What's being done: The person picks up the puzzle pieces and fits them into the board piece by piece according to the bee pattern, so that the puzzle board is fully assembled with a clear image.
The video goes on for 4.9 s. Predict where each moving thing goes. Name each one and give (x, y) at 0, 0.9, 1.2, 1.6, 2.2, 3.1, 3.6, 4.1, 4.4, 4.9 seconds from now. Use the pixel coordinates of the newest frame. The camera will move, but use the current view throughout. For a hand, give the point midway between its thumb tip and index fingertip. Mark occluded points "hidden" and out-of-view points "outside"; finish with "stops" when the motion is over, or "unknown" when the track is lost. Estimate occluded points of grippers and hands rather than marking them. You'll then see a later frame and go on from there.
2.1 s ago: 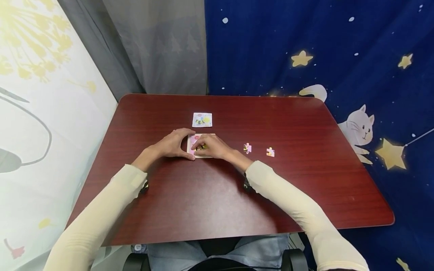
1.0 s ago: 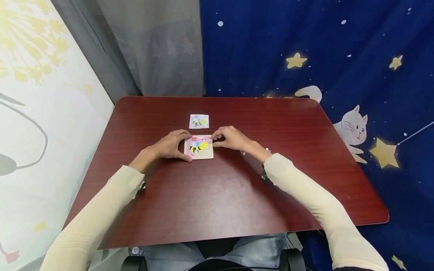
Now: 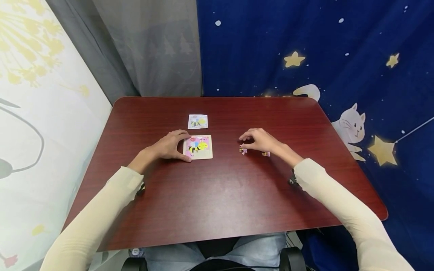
pink puzzle piece with black and yellow stripes: (243, 150) (243, 149) (242, 149) (241, 148) (232, 146) (209, 147) (200, 151) (196, 152) stops
right hand: (237, 144) (238, 149) (239, 149) (238, 148) (228, 146) (205, 149) (196, 151) (191, 154) stops

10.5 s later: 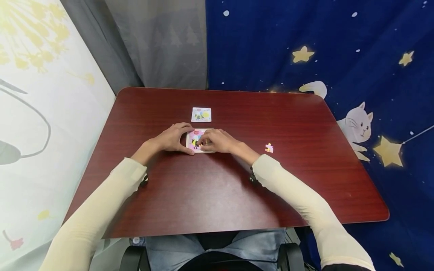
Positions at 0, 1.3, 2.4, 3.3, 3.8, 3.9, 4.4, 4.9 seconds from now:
pink puzzle piece with yellow patch: (269, 148) (269, 148) (270, 148) (268, 147) (261, 146) (257, 145) (242, 143) (228, 144)
right hand: (196, 147) (235, 139) (265, 149) (264, 148) (256, 148) (253, 146) (237, 144) (223, 145)

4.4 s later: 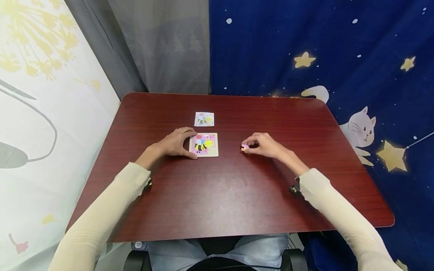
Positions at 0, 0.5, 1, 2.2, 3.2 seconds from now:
pink puzzle piece with yellow patch: (245, 148) (231, 149) (221, 149) (212, 150) (212, 152)
right hand: (240, 148) (226, 149) (216, 149) (205, 151) (206, 152)

